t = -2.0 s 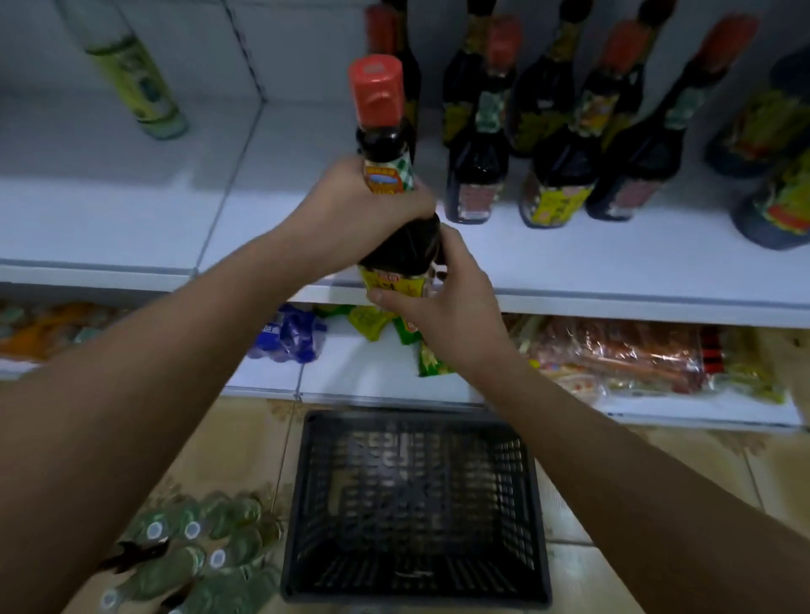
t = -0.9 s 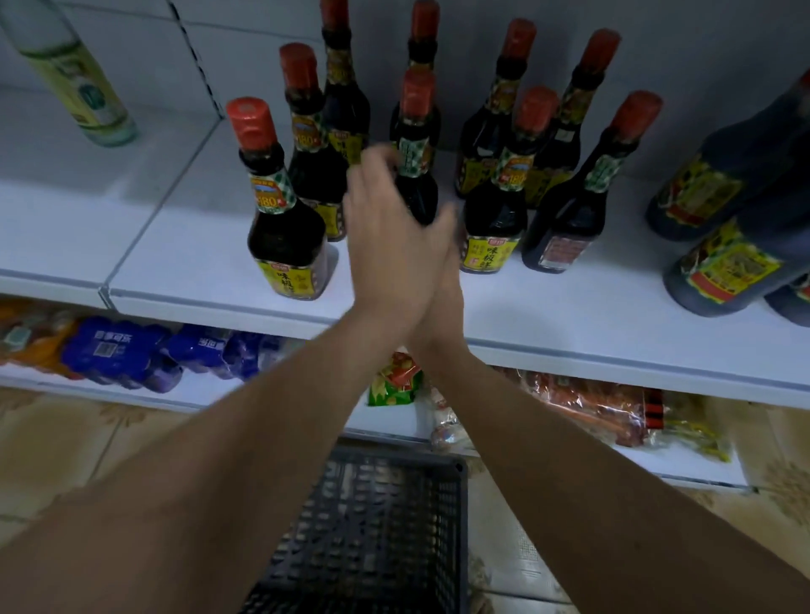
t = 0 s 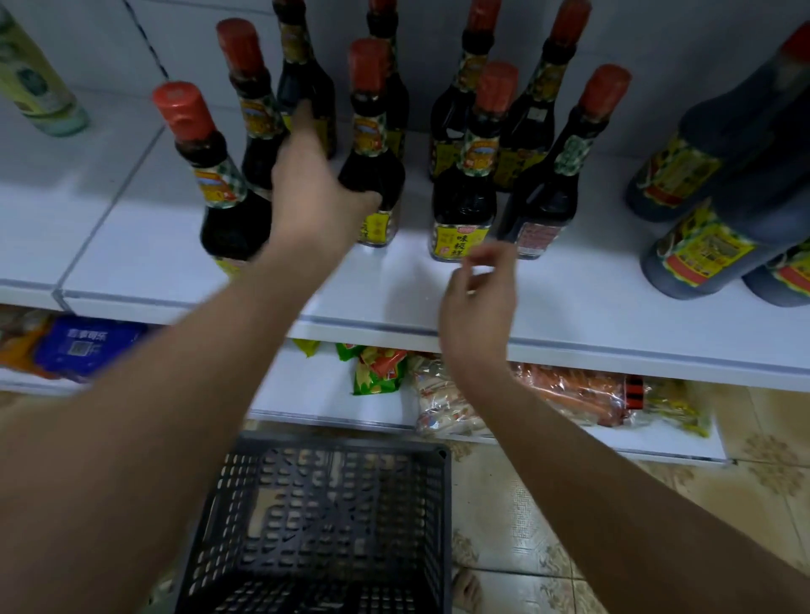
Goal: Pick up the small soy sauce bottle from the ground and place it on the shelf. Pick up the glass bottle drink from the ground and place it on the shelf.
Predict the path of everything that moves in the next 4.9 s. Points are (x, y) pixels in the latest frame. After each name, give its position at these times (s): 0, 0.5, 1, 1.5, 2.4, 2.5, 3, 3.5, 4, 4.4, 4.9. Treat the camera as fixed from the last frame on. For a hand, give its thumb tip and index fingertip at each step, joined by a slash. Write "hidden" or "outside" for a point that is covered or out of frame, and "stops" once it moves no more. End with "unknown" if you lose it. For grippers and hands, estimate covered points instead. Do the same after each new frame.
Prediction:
large soy sauce bottle with yellow label: (553, 181) (556, 172) (560, 163) (538, 198) (538, 198) (538, 198) (538, 198) (538, 198) (538, 198) hidden hidden

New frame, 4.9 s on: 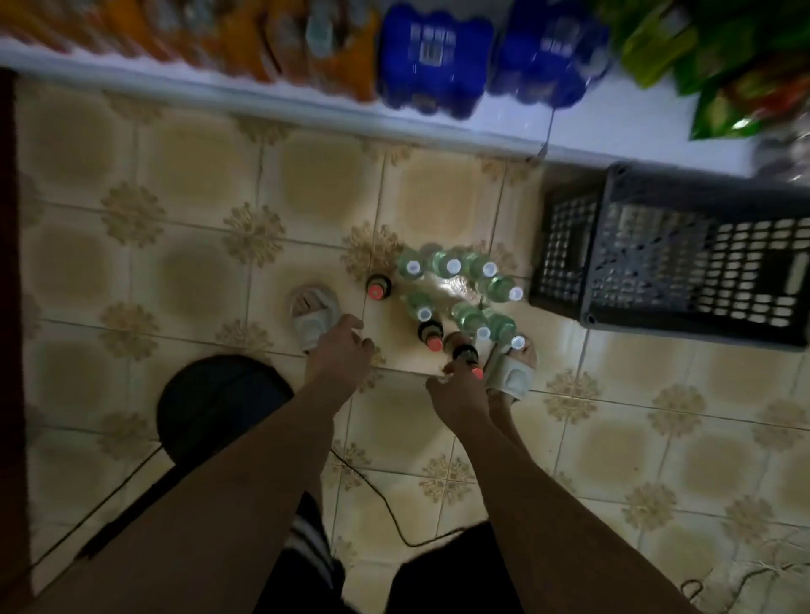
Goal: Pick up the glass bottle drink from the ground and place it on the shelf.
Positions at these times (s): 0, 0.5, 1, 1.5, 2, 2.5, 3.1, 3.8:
small red-capped soy sauce bottle: (432, 334) (430, 335) (402, 364) (338, 324) (307, 300) (282, 231) hidden outside
small red-capped soy sauce bottle: (378, 287) (378, 287) (378, 287) (378, 287) (377, 286) (360, 257) outside outside
left hand: (369, 336)/(363, 326) (390, 342)/(390, 336) (393, 374)/(398, 341) (345, 328)/(340, 312) (313, 304)/(307, 288) (286, 215)/(280, 204) unknown
right hand: (430, 377)/(446, 367) (427, 346)/(436, 336) (385, 371)/(397, 353) (360, 305)/(373, 285) (376, 296)/(375, 273) (349, 245)/(359, 237) unknown

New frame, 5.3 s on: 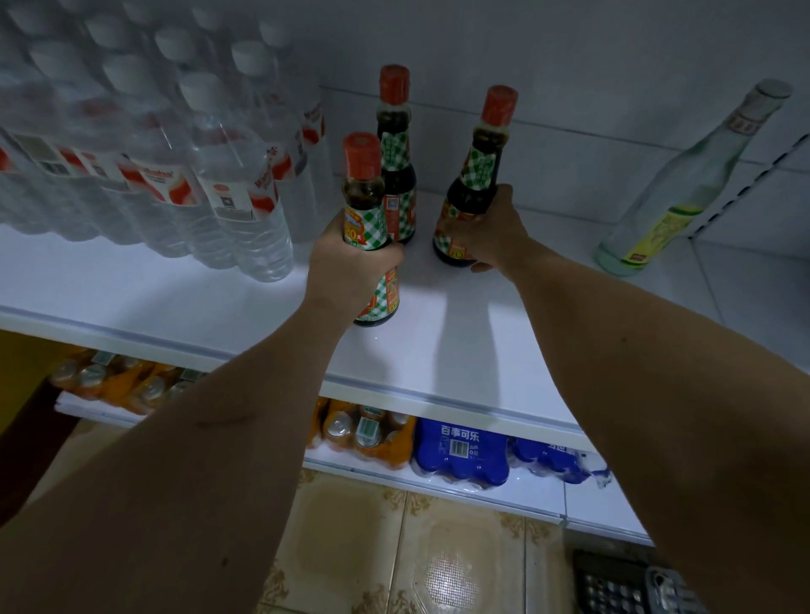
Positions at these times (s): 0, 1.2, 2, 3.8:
small red-capped soy sauce bottle: hidden hidden outside (604, 605)
left hand: (398, 250)/(378, 230) (417, 575)/(421, 560) outside outside/(586, 604)
right hand: (439, 219)/(480, 201) outside/(457, 613) outside outside

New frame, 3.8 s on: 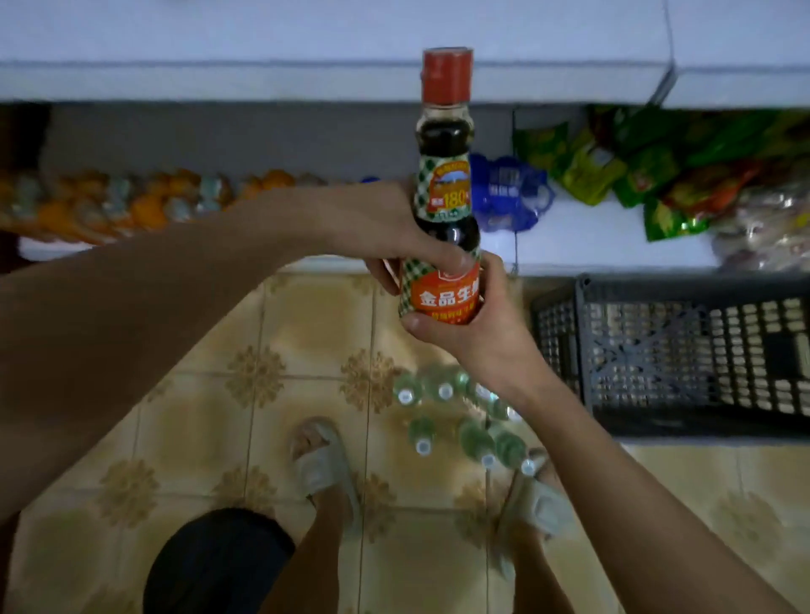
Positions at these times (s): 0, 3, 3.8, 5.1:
small red-capped soy sauce bottle: (443, 209) hidden hidden outside

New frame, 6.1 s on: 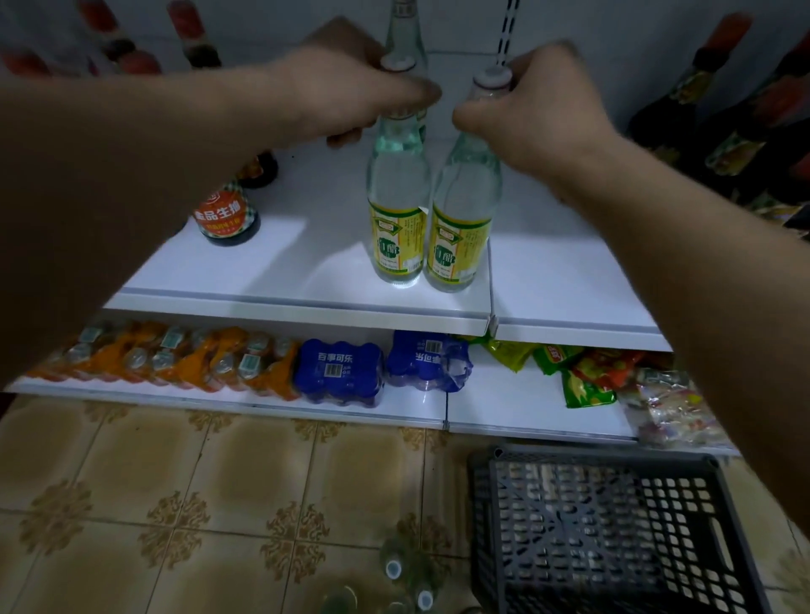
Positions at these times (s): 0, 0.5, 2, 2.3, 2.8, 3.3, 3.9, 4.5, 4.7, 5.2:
clear glass bottle with yellow label: hidden (407, 186) (481, 112) (468, 100) stops
clear glass bottle with yellow label: hidden (472, 200) (551, 119) (539, 117) stops
clear glass bottle with yellow label: (339, 601) (339, 601) (339, 601) (339, 601) (339, 601) (336, 609) (338, 606) (318, 542) (315, 506) (333, 368)
clear glass bottle with yellow label: (424, 587) (424, 587) (424, 587) (424, 587) (424, 587) (420, 583) (421, 581) (434, 535) (437, 513) (444, 405)

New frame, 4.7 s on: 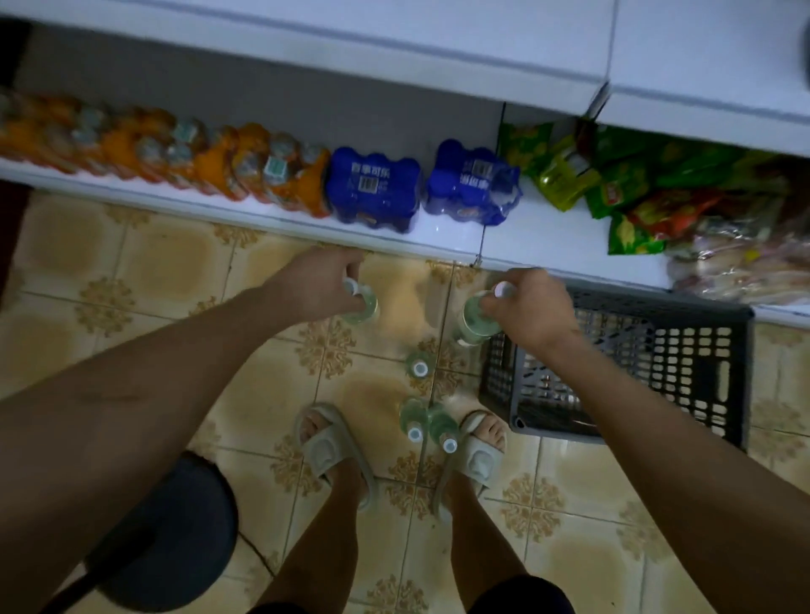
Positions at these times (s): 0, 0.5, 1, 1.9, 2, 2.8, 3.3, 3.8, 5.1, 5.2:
clear glass bottle with yellow label: (358, 301) outside outside outside outside outside outside outside hidden hidden
clear glass bottle with yellow label: (481, 317) (615, 101) outside outside outside outside outside outside hidden hidden
left hand: (363, 306)/(352, 287) outside outside outside outside outside outside (451, 23)/outside (423, 387)/(412, 338) (439, 387)/(425, 334)
right hand: (483, 295)/(492, 297) outside unknown

